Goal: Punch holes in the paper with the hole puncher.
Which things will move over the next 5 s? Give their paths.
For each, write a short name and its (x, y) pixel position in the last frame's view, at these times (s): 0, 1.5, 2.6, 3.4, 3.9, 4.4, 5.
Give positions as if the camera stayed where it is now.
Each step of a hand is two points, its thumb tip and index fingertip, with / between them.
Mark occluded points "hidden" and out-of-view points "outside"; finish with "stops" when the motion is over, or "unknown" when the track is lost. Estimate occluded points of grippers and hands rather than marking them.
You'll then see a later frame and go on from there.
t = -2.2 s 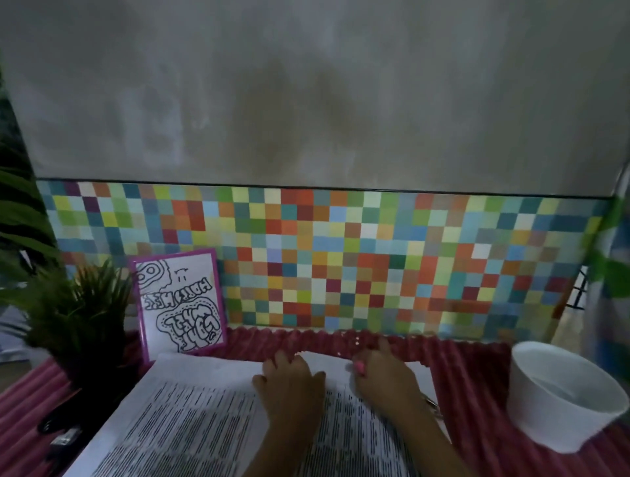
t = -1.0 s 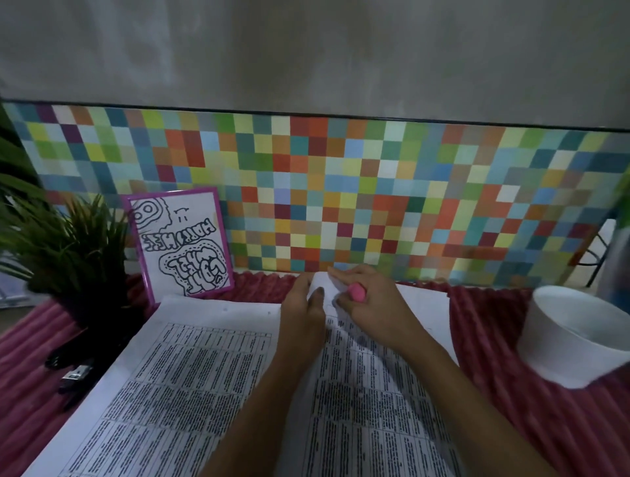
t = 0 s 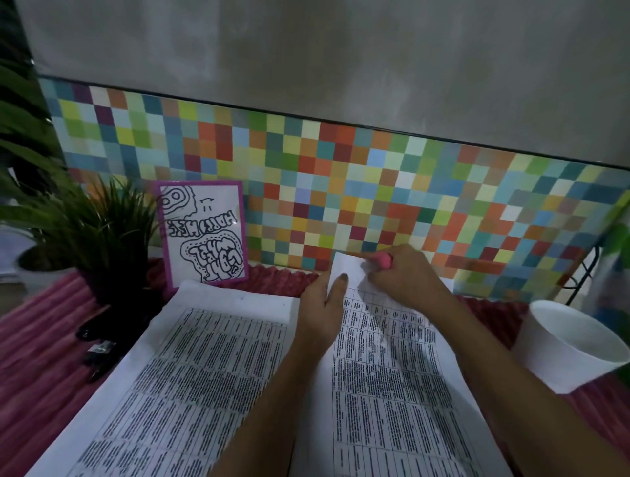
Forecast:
pink-handled hole puncher: (384, 261) (377, 222) (424, 238) (431, 238) (425, 239) (430, 245) (457, 245)
left hand: (342, 275)/(352, 277) (359, 274)/(370, 273) (359, 273)/(362, 283) (353, 275)/(366, 274) (362, 287)/(364, 275) (363, 283)/(362, 272) (364, 280)/(354, 269)
right hand: (371, 264)/(367, 267) (391, 168)/(376, 183) (428, 189)/(416, 199) (440, 188)/(433, 205) (430, 191)/(422, 200) (433, 206)/(428, 208) (466, 203)/(457, 200)

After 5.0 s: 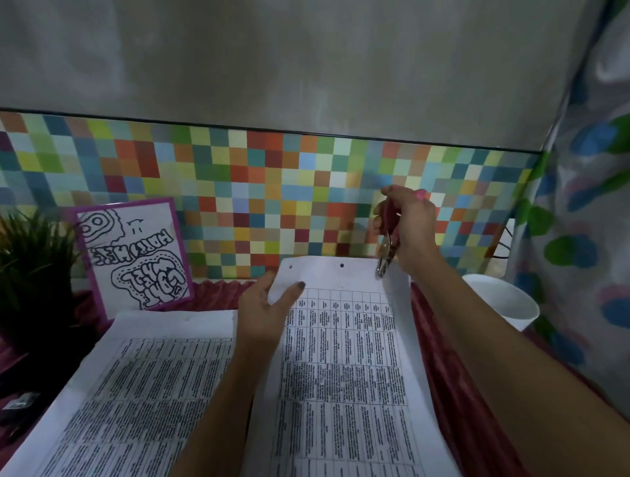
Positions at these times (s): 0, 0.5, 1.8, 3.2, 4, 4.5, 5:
pink-handled hole puncher: (388, 236) (402, 231) (396, 234) (388, 243) (413, 237) (443, 303) (463, 249)
printed paper sheet: (341, 382) (343, 386) (340, 385) (344, 385) (348, 384) (355, 342) (355, 250)
left hand: (305, 281)/(297, 272) (302, 286)/(305, 273) (300, 285)/(302, 271) (301, 289)/(298, 279) (303, 293)/(301, 280) (289, 271)/(283, 259) (272, 164)/(253, 147)
right hand: (389, 196)/(382, 194) (403, 194)/(394, 195) (396, 197)/(391, 202) (380, 225)/(367, 208) (419, 208)/(410, 195) (411, 292)/(407, 288) (425, 260)/(432, 233)

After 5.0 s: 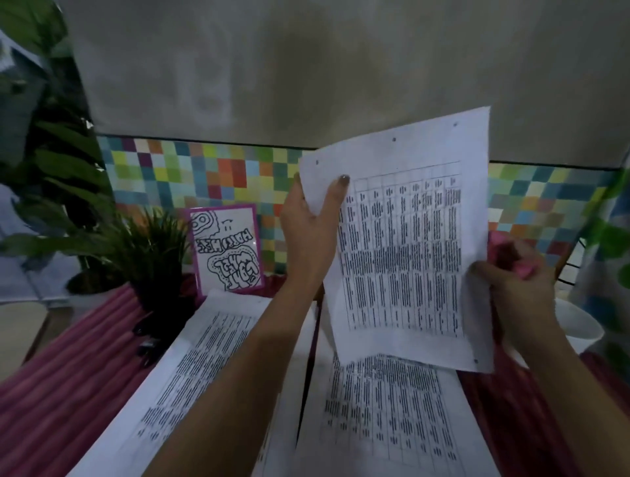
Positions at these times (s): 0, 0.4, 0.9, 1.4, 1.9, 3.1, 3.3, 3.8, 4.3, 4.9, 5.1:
pink-handled hole puncher: (507, 258) (502, 253) (353, 292) (310, 348) (300, 344) (372, 305) (372, 304) (363, 298) (374, 288) (368, 286) (365, 283)
printed paper sheet: (404, 251) (409, 249) (263, 257) (228, 378) (232, 380) (224, 371) stops
printed paper sheet: (386, 398) (386, 398) (386, 398) (386, 398) (386, 398) (376, 360) (374, 362) (377, 361) (374, 357) stops
left hand: (341, 179)/(327, 166) (350, 260)/(342, 277) (225, 207)/(226, 201) (205, 333)/(196, 324) (180, 339)/(181, 352) (335, 302)/(325, 292) (332, 303)/(327, 296) (331, 312)/(333, 301) (348, 303)/(332, 292) (336, 286)/(341, 284) (337, 284)/(345, 288)
right hand: (470, 267)/(478, 242) (473, 259)/(487, 247) (335, 282)/(338, 269) (306, 371)/(308, 363) (289, 362)/(297, 365) (363, 303)/(362, 306) (362, 301)/(364, 306) (360, 307)/(363, 312) (359, 295)/(361, 298) (351, 288)/(349, 278) (349, 284)/(340, 264)

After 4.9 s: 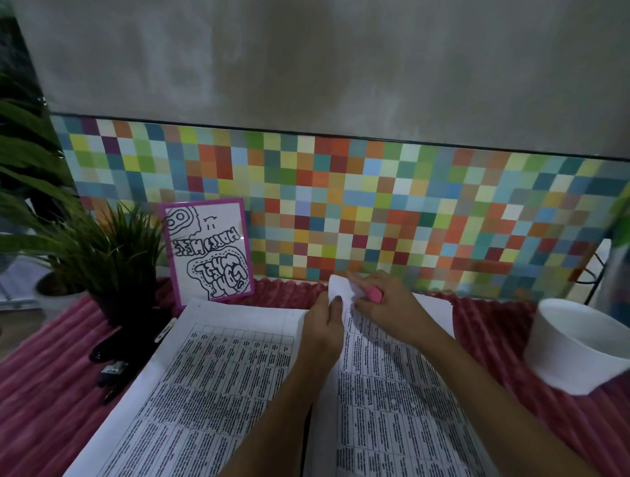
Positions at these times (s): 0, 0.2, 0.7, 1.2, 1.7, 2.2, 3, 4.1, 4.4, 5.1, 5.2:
pink-handled hole puncher: (374, 294) (371, 292) (377, 281) (406, 237) (378, 239) (370, 237) (368, 238) (368, 251) (362, 249) (358, 251) (364, 249)
printed paper sheet: (394, 398) (393, 397) (395, 389) (390, 389) (388, 395) (384, 398) (385, 398) (379, 404) (380, 405) (383, 413) (389, 412)
left hand: (337, 294)/(343, 291) (339, 293)/(348, 296) (347, 287)/(354, 291) (351, 296)/(356, 306) (351, 294)/(355, 298) (352, 292)/(360, 299) (353, 294)/(360, 310) (344, 289)/(349, 295) (343, 290)/(348, 293) (341, 291)/(347, 302) (342, 290)/(348, 304)
right hand: (355, 297)/(352, 285) (353, 292)/(343, 269) (360, 280)/(351, 262) (433, 188)/(423, 193) (404, 186)/(377, 189) (388, 187)/(368, 191) (379, 183)/(360, 203) (370, 206)/(359, 207) (357, 206)/(355, 208) (354, 211)/(353, 209) (363, 207)/(359, 205)

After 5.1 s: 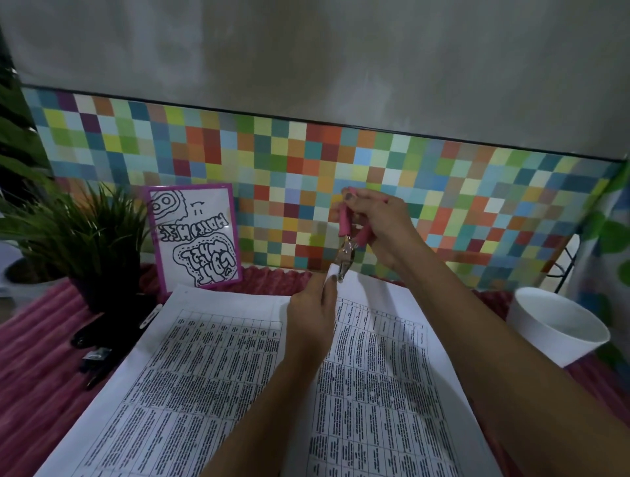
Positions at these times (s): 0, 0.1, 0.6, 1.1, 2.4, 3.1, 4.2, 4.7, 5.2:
pink-handled hole puncher: (348, 239) (354, 237) (373, 246) (365, 245) (375, 248) (381, 242) (403, 249) (404, 251) (386, 262)
printed paper sheet: (374, 388) (377, 388) (379, 392) (378, 388) (373, 386) (372, 387) (382, 391) (381, 392) (382, 407)
left hand: (330, 278)/(336, 289) (331, 276)/(337, 291) (343, 283)/(344, 287) (336, 278)/(344, 285) (343, 284)/(345, 288) (328, 275)/(333, 290) (329, 275)/(334, 299) (329, 275)/(332, 299) (373, 298)/(371, 285)
right hand: (345, 199)/(344, 197) (354, 195)/(350, 194) (378, 213)/(374, 211) (374, 207)/(374, 199) (383, 220)/(383, 214) (382, 206)/(380, 201) (407, 211)/(399, 215) (412, 208)/(404, 228) (381, 217)/(383, 238)

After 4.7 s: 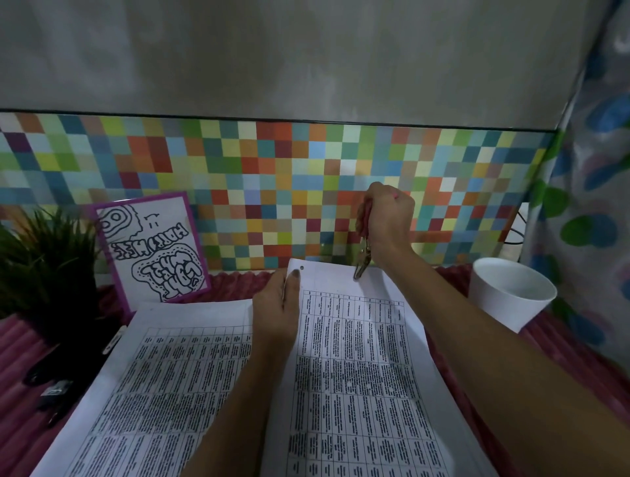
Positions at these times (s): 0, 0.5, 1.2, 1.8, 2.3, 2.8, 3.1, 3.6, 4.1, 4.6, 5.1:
pink-handled hole puncher: (365, 239) (347, 252) (336, 254) (378, 252) (383, 253) (380, 246) (379, 248) (429, 269) (456, 267) (513, 235) (430, 180)
printed paper sheet: (356, 379) (358, 392) (364, 391) (347, 411) (347, 405) (350, 404) (351, 404) (349, 396) (366, 302) (398, 234) (293, 200)
left hand: (294, 272)/(300, 295) (340, 289)/(337, 276) (326, 291)/(326, 294) (327, 296)/(327, 295) (327, 294)/(327, 291) (368, 279)/(369, 283) (364, 278)/(364, 282) (364, 268)/(364, 272) (324, 251)/(240, 229) (318, 266)/(319, 261) (188, 245)/(194, 236)
right hand: (367, 196)/(362, 216) (338, 209)/(342, 229) (324, 228)/(316, 212) (366, 207)/(353, 220) (378, 203)/(369, 221) (383, 193)/(374, 221) (374, 202)/(361, 201) (381, 267)/(376, 250) (416, 235)/(417, 231) (491, 178)/(494, 177) (388, 124)/(399, 137)

